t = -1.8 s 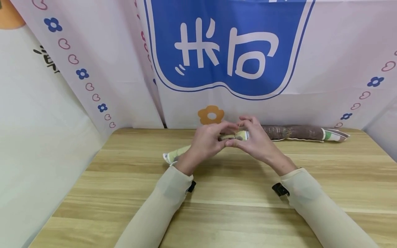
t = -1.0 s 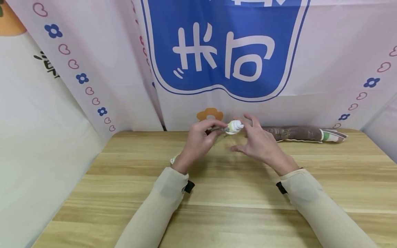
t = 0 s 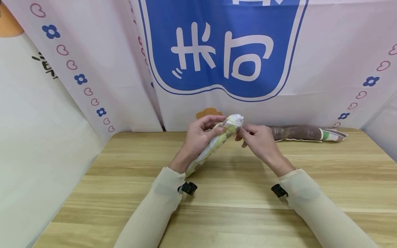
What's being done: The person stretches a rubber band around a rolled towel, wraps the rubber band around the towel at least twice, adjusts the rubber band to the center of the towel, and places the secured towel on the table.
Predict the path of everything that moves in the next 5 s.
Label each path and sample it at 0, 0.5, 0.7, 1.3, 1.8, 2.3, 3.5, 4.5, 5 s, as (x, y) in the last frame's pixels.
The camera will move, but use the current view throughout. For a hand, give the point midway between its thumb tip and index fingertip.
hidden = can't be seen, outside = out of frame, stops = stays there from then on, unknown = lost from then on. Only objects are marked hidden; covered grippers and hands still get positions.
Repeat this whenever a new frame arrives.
yellow and gray rolled towel: (212, 146) (215, 147) (213, 145) (213, 143) (211, 144) (210, 147) (207, 144) (210, 137) (205, 142)
thin yellow rubber band: (234, 127) (237, 126) (235, 124) (229, 127) (228, 132) (223, 131) (222, 124) (226, 131) (226, 134)
left hand: (219, 124) (226, 128) (221, 126) (219, 123) (218, 123) (216, 123) (210, 116) (217, 125) (219, 132)
right hand: (231, 134) (236, 133) (236, 136) (228, 144) (222, 146) (214, 148) (224, 127) stops

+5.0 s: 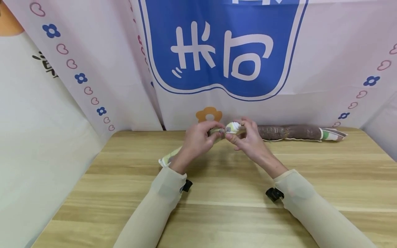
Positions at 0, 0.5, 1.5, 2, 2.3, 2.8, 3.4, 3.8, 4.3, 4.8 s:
yellow and gray rolled towel: (205, 141) (200, 145) (199, 144) (201, 144) (208, 142) (214, 144) (211, 149) (210, 149) (214, 150) (216, 149)
thin yellow rubber band: (225, 134) (226, 138) (228, 144) (229, 142) (230, 140) (229, 129) (227, 126) (223, 123) (227, 125) (227, 122)
left hand: (218, 131) (220, 136) (222, 137) (220, 134) (220, 132) (218, 124) (216, 120) (213, 118) (217, 119) (218, 119)
right hand: (225, 127) (221, 135) (221, 140) (221, 138) (222, 138) (223, 133) (222, 132) (219, 132) (224, 129) (225, 126)

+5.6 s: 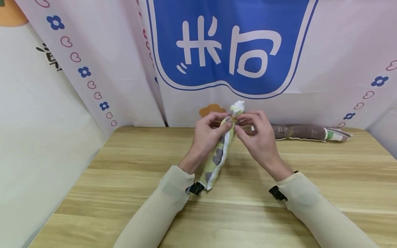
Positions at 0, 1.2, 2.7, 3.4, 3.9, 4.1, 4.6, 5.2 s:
yellow and gray rolled towel: (221, 148) (220, 153) (237, 164) (245, 164) (246, 162) (241, 156) (240, 162) (241, 162)
thin yellow rubber band: (233, 121) (237, 129) (234, 129) (227, 132) (231, 130) (232, 126) (230, 131) (229, 135)
left hand: (225, 120) (226, 124) (226, 120) (218, 122) (219, 117) (219, 116) (217, 120) (217, 121)
right hand: (231, 123) (236, 134) (229, 134) (226, 139) stops

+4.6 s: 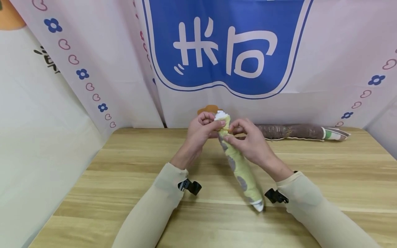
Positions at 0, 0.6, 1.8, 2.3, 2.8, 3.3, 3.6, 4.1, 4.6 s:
yellow and gray rolled towel: (238, 162) (239, 162) (238, 159) (239, 156) (237, 154) (236, 153) (236, 153) (233, 150) (233, 151)

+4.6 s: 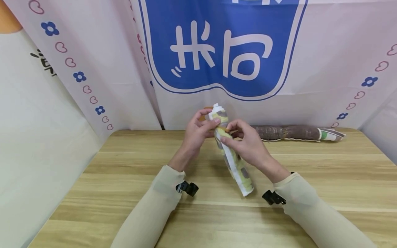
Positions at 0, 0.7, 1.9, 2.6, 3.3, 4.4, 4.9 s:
left hand: (211, 115) (210, 117) (213, 120) (210, 121) (211, 124) (212, 122) (209, 122)

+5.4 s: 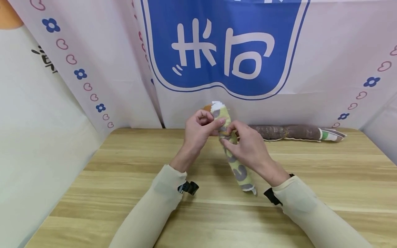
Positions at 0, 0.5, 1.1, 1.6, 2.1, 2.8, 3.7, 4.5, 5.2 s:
yellow and gray rolled towel: (231, 152) (229, 147) (224, 143) (224, 143) (223, 144) (225, 143) (222, 144) (224, 139) (226, 140)

